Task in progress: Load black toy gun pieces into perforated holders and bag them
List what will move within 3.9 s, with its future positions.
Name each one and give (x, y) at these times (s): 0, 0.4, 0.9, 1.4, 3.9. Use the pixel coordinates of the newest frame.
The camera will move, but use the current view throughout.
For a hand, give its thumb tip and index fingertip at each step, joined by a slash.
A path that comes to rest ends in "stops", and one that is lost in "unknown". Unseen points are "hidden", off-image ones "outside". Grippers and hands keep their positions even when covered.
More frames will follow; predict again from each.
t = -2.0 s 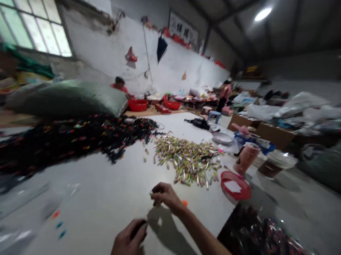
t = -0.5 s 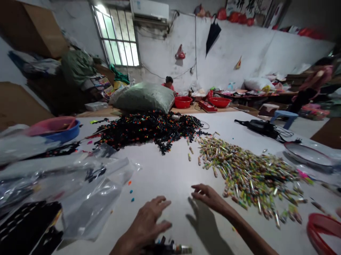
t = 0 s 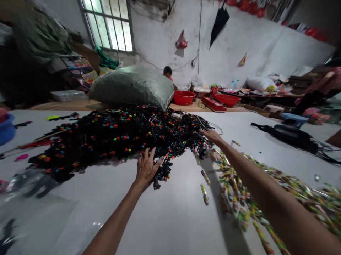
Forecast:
bunch of black toy guns: (176, 142) (169, 149) (162, 199) (159, 196) (164, 220)
left hand: (161, 158)/(156, 147) (161, 151)/(156, 141) (152, 195)/(154, 183) (132, 189)/(124, 174) (114, 186)/(114, 181)

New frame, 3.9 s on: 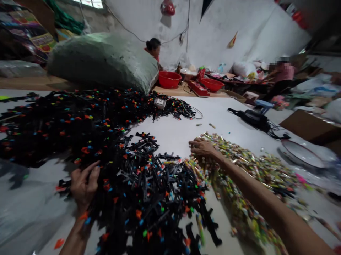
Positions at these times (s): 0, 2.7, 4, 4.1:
right hand: (193, 150)/(191, 144) outside unknown

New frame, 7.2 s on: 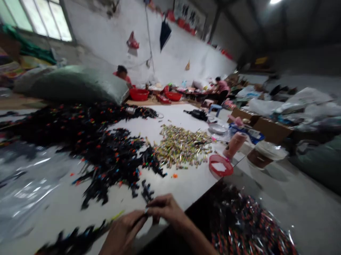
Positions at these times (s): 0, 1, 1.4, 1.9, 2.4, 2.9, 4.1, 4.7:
black toy gun: (140, 219) (102, 227) (96, 228) hidden hidden hidden hidden hidden
small yellow-green candy tube: (147, 210) (122, 217) (117, 217) stops
black toy gun: (147, 191) (147, 194) (150, 190) (151, 198) (153, 208) (151, 215) (68, 248) hidden
small yellow-green candy tube: hidden hidden hidden (185, 163) (159, 202) (156, 208) (117, 221) (102, 225)
black toy gun: hidden hidden hidden hidden hidden hidden (135, 188) (152, 191)
left hand: (146, 217)/(149, 223) (115, 219)/(116, 214) (153, 178)/(149, 173) unknown
right hand: (147, 214)/(146, 211) (149, 206)/(151, 201) (153, 204)/(151, 199) (184, 167)/(182, 169) (161, 200)/(157, 201) (158, 212)/(154, 211) (138, 194)/(140, 187) (163, 189)/(159, 183)

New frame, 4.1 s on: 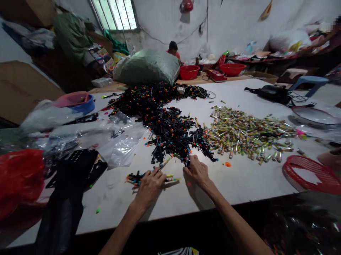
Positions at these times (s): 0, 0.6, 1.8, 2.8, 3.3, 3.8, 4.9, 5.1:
small yellow-green candy tube: (173, 180) (165, 178) (165, 178) hidden hidden hidden hidden hidden
black toy gun: (188, 161) (204, 170) (203, 184) (182, 181) (172, 179) (172, 179) hidden hidden
black toy gun: hidden hidden hidden (211, 160) (198, 164) (202, 173) (174, 178) hidden
small yellow-green candy tube: hidden hidden hidden (216, 143) (217, 151) (210, 172) (187, 178) (188, 166)
left hand: (159, 180)/(165, 179) (202, 170)/(206, 172) (203, 186)/(202, 192) (211, 156)/(212, 158) (203, 166)/(203, 168) (204, 175)/(207, 177) (183, 175)/(186, 172) (183, 156)/(189, 156)
right hand: (188, 166)/(189, 161) (213, 171)/(210, 165) (208, 181)/(206, 184) (217, 151)/(214, 148) (216, 155)/(214, 155) (215, 173)/(210, 174) (197, 169)/(195, 171) (216, 150)/(212, 149)

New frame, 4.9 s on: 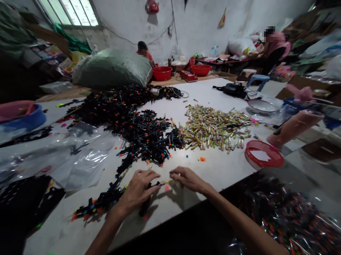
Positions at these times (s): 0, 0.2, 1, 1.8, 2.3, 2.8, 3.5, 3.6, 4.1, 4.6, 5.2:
small yellow-green candy tube: (166, 182) (166, 169) hidden hidden hidden hidden hidden hidden hidden hidden hidden
black toy gun: hidden (159, 151) (171, 180) (173, 191) (159, 189) (159, 189) hidden hidden hidden hidden hidden
small yellow-green candy tube: hidden (192, 139) (183, 172) (181, 187) (181, 185) (181, 185) hidden hidden hidden hidden hidden
black toy gun: hidden hidden hidden hidden (148, 148) (152, 139) (160, 168) (160, 169) (159, 169) (159, 171) (157, 176)
small yellow-green candy tube: hidden hidden hidden hidden hidden (203, 141) (183, 177) (180, 176) (172, 181) (171, 182) (171, 184)
left hand: (160, 181)/(163, 176) (160, 160)/(166, 158) (178, 176)/(180, 177) (179, 188)/(180, 192) (157, 155)/(162, 151) (156, 139)/(158, 140) (151, 150)/(158, 159) (150, 150)/(158, 160) (147, 152)/(156, 162) (145, 153)/(155, 163) (142, 163)/(153, 169)
right hand: (174, 171)/(173, 173) (192, 147)/(189, 147) (184, 175)/(183, 172) (183, 187)/(180, 190) (182, 171)/(179, 166) (201, 142)/(200, 142) (175, 178)/(181, 173) (175, 178)/(181, 171) (173, 184)/(176, 184) (171, 184)/(170, 180) (170, 186)/(168, 185)

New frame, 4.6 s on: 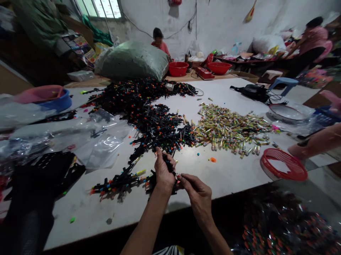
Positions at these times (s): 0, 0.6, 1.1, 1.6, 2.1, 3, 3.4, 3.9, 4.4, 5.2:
black toy gun: (168, 164) (166, 169) (176, 168) (181, 177) (170, 184) hidden hidden hidden hidden hidden
small yellow-green candy tube: (180, 177) (178, 179) (188, 170) (189, 176) (186, 179) hidden hidden hidden hidden hidden
black toy gun: hidden hidden hidden hidden (163, 141) (173, 158) (179, 170) (175, 169) (174, 172) (174, 175)
small yellow-green candy tube: hidden hidden hidden hidden hidden (214, 146) (194, 168) (188, 176) (187, 180) (187, 180)
left hand: (158, 145)/(166, 156) (155, 154)/(164, 162) (181, 166)/(183, 158) (181, 178)/(182, 178) (165, 146)/(172, 145) unknown
right hand: (182, 179)/(180, 175) (179, 181)/(176, 180) (191, 170)/(189, 169) (189, 175)/(187, 175) (208, 153)/(206, 152) (209, 149)/(210, 147) (197, 168)/(195, 164) (188, 177)/(187, 175) (188, 184)/(188, 182) (190, 189)/(181, 187)

